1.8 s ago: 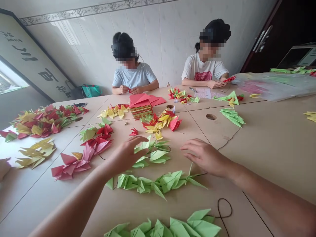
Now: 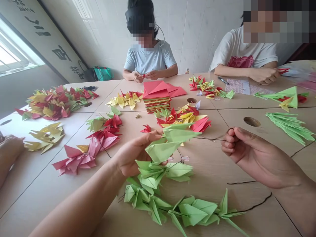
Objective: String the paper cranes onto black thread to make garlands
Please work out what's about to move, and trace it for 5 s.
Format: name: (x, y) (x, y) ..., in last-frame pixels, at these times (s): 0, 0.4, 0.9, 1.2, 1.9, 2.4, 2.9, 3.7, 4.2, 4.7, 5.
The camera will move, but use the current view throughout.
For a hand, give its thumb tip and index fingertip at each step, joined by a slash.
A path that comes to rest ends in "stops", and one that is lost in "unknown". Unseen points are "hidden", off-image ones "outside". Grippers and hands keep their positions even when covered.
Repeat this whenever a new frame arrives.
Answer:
green paper crane garland on black thread: (160, 155) (156, 155) (176, 188) (190, 184) (168, 154) (162, 151) (179, 159) (185, 167) (188, 169) (181, 168) (187, 173)
left hand: (160, 136)/(168, 134) (144, 120)/(165, 126) (177, 165)/(181, 138) (186, 210)/(186, 188) (169, 146)/(166, 143) (166, 145)/(171, 141) (188, 185)/(196, 174) (166, 158)/(166, 143) (163, 156)/(169, 139) (162, 151)/(169, 148) (167, 151)/(175, 154)
right hand: (232, 128)/(234, 136) (233, 128)/(234, 136) (226, 130)/(220, 131) (242, 123)/(240, 121) (263, 117)/(259, 114) (219, 153)/(220, 159) (241, 133)/(236, 138) (315, 156)/(295, 164) unknown

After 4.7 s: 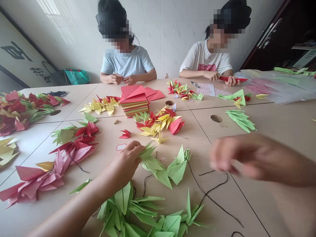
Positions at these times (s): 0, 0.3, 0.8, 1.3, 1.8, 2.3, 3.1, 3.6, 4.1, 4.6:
green paper crane garland on black thread: (159, 170) (161, 174) (174, 184) (172, 179) (171, 182) (171, 180) (170, 183) (169, 190) (168, 189) (168, 185)
left hand: (139, 156)/(147, 152) (143, 155)/(151, 158) (174, 200)/(172, 176) (161, 170)/(165, 164) (164, 167)/(164, 161) (162, 167)/(161, 160) (168, 174)/(162, 182) (172, 178)/(159, 186) (165, 168)/(154, 185) (168, 177)/(158, 178)
right hand: (225, 166)/(209, 165) (175, 172)/(170, 166) (168, 175)/(164, 169) (170, 168)/(178, 173) (169, 169)/(178, 173) (170, 167)/(176, 173) (169, 171)/(175, 176) (170, 176)/(182, 185) (167, 172)/(181, 180) (167, 175)/(176, 182)

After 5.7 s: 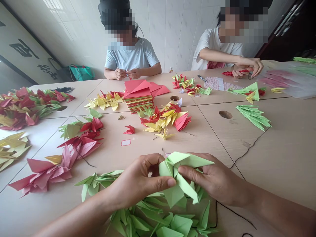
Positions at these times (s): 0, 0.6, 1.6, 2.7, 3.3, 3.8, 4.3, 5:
green paper crane garland on black thread: (177, 179) (176, 172) (171, 164) (172, 168) (174, 167) (173, 169) (175, 173) (175, 175)
left hand: (178, 182)/(172, 180) (179, 177)/(185, 162) (159, 150)/(159, 148) (164, 154)/(163, 155) (174, 170)/(170, 160) (169, 159)/(165, 167) (171, 162)/(163, 166) (168, 168)/(168, 163)
right hand: (175, 173)/(182, 178) (179, 152)/(185, 166) (176, 176)/(165, 158) (174, 169)/(167, 165) (176, 166)/(172, 168) (174, 172)/(174, 174) (175, 177)/(184, 177) (175, 176)/(184, 177)

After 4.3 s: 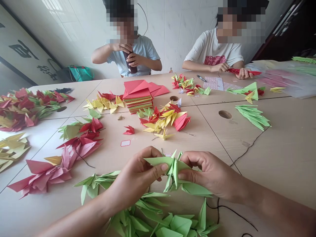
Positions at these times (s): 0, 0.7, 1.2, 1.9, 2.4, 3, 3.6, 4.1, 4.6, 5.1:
green paper crane garland on black thread: (174, 174) (175, 176) (174, 181) (176, 182) (176, 181) (176, 181) (177, 180) (178, 181) stops
left hand: (170, 163)/(162, 166) (167, 169)/(167, 164) (176, 188)/(165, 180) (177, 185)/(166, 182) (174, 180)/(165, 181) (173, 179)/(166, 181) (175, 173)/(168, 175) (172, 169)/(166, 176) (172, 182)/(169, 178) (171, 177)/(173, 181)
right hand: (174, 177)/(183, 177) (174, 177)/(184, 178) (175, 183)/(183, 187) (174, 186)/(185, 191) (175, 184)/(191, 187) (175, 183)/(190, 186) (177, 175)/(176, 174) (180, 172)/(179, 179) (178, 176)/(174, 180) (180, 176)/(175, 182)

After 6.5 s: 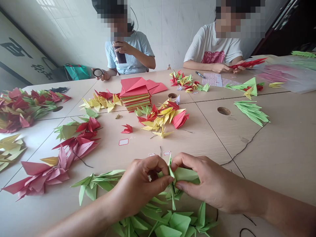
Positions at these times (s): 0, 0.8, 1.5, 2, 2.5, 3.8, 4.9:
green paper crane garland on black thread: (174, 179) (175, 179) (170, 165) (168, 164) (170, 165) (168, 170) (170, 170)
left hand: (172, 178)/(165, 181) (169, 179)/(169, 180) (160, 153)/(155, 153) (157, 149)/(155, 150) (166, 164)/(159, 141) (161, 157)/(159, 142) (163, 157)/(161, 161)
right hand: (179, 182)/(172, 174) (179, 179)/(174, 177) (180, 150)/(177, 140) (175, 162)/(174, 165) (173, 171)/(174, 166) (171, 176)/(167, 169) (179, 164)/(167, 162)

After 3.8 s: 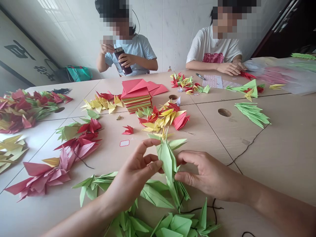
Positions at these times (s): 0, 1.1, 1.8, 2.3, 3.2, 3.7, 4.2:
left hand: (162, 158)/(160, 143) (165, 158)/(162, 163) (158, 162)/(163, 157) (169, 172)/(166, 171) (167, 165)/(161, 179) (170, 168)/(159, 176) (150, 143)/(147, 157)
right hand: (172, 178)/(168, 171) (180, 166)/(169, 163) (176, 167)/(179, 166) (175, 171)/(178, 172) (174, 173)/(182, 173) (176, 171)/(184, 173) (177, 172)/(169, 150)

